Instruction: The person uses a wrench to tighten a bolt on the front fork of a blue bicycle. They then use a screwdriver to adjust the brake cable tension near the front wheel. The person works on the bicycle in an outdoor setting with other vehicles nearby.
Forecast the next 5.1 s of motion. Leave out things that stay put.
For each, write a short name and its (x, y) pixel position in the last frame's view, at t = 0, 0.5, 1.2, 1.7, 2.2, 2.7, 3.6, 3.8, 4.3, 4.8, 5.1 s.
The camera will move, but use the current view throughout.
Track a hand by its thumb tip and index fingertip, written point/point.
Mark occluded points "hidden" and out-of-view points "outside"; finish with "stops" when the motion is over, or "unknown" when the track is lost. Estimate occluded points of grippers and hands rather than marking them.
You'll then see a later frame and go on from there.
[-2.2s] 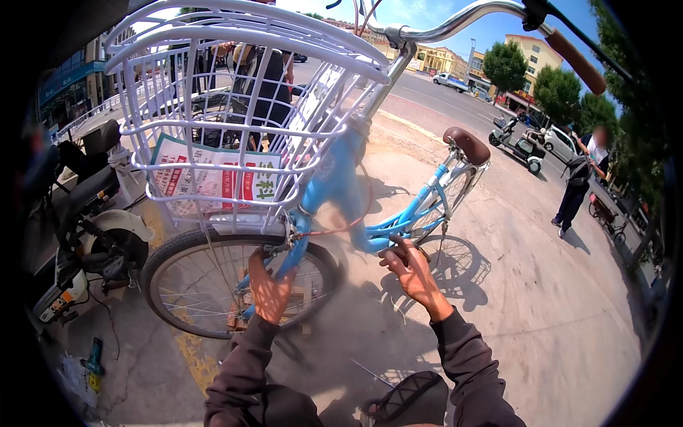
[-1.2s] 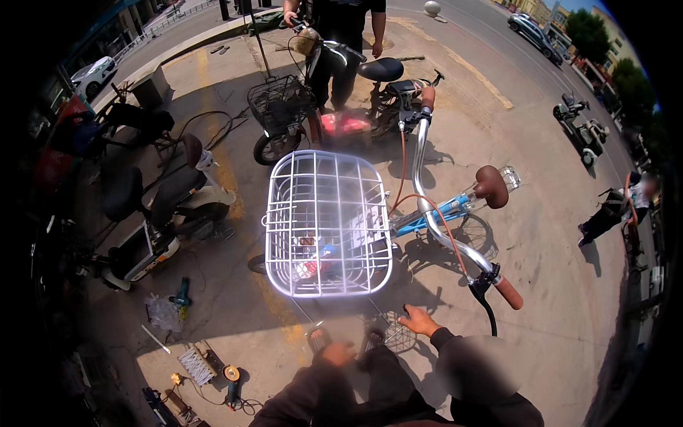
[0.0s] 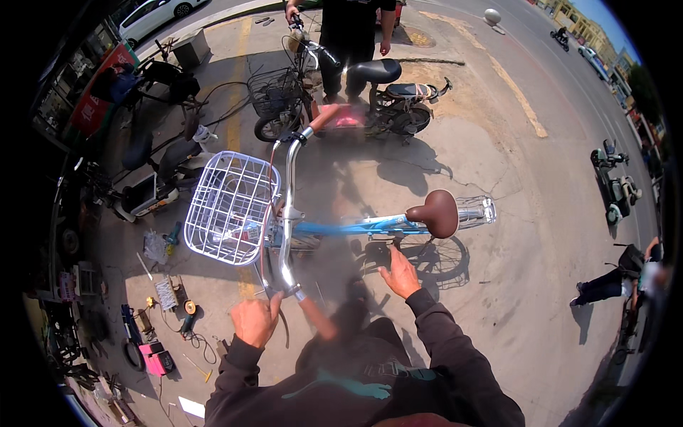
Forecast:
blue bicycle with white basket: (326, 228) (318, 224) (330, 216) (311, 223) (301, 225) (302, 233) (311, 244) (310, 246) (302, 259) (289, 270) (280, 261)
left hand: (281, 299)/(268, 315) (328, 324)/(306, 327) (311, 302)/(298, 307) (275, 308)/(266, 316) (273, 306)/(265, 313) (258, 307)/(250, 315) (279, 305)/(270, 313) (301, 316)/(291, 318) (325, 327)/(324, 324) (270, 363)/(272, 362) (245, 349)/(245, 347)
right hand: (380, 270)/(391, 248) (310, 140)/(289, 121) (308, 128)/(294, 112) (295, 141)/(298, 136) (285, 144)/(275, 126) (304, 146)/(298, 133) (307, 141)/(296, 120) (292, 140)/(282, 125) (299, 176)/(300, 156) (291, 266)/(299, 272) (291, 275)/(304, 265)

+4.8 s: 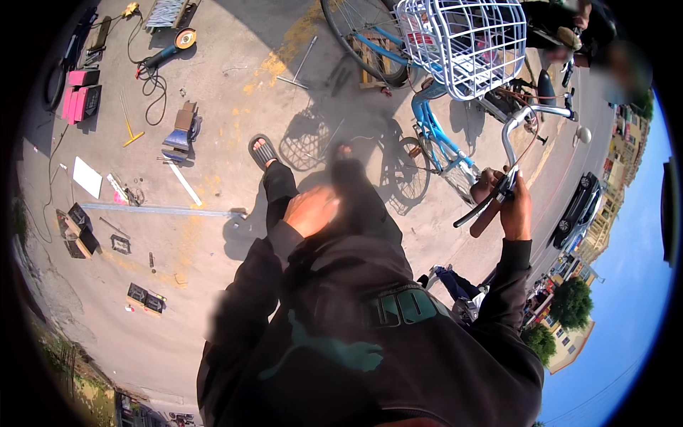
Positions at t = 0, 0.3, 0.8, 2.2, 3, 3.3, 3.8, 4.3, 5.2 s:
blue bicycle with white basket: (429, 117) (442, 109) (492, 105) (445, 81) (437, 84) stops
left hand: (336, 200)/(331, 196) (308, 156)/(301, 150) (270, 77)/(268, 68) (398, 48)/(402, 41) (397, 47)/(399, 47) (394, 46)/(396, 47) (392, 46)/(393, 48) (388, 47)/(392, 45) (408, 45)/(424, 39)
right hand: (520, 172)/(502, 170) (510, 173)/(508, 170) (518, 182)/(521, 190) (448, 142)/(454, 143) (427, 67)/(428, 68) (426, 63)/(428, 65) (423, 57)/(427, 57) (400, 45)/(398, 44) (390, 56)/(384, 55)

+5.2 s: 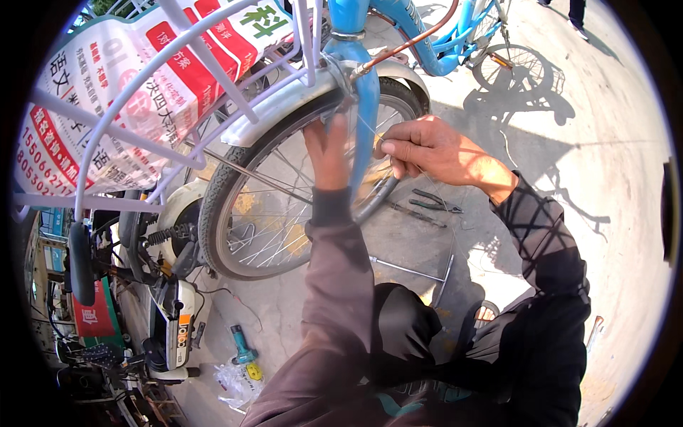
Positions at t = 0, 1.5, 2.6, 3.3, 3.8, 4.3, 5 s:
long T-handle socket wrench: (541, 209) (541, 209) (541, 209) (507, 121) (456, 53) (446, 49) (436, 53)
left hand: (339, 112)/(312, 90) (302, 140)/(298, 129) (297, 137)/(294, 115) (312, 137)/(298, 119) (323, 137)/(301, 121) stops
right hand: (385, 146)/(385, 159) (358, 160)/(359, 167) (547, 214)/(545, 208) (553, 130)/(541, 132) (496, 39)/(487, 52) (489, 28)/(484, 42) (474, 30)/(472, 44)

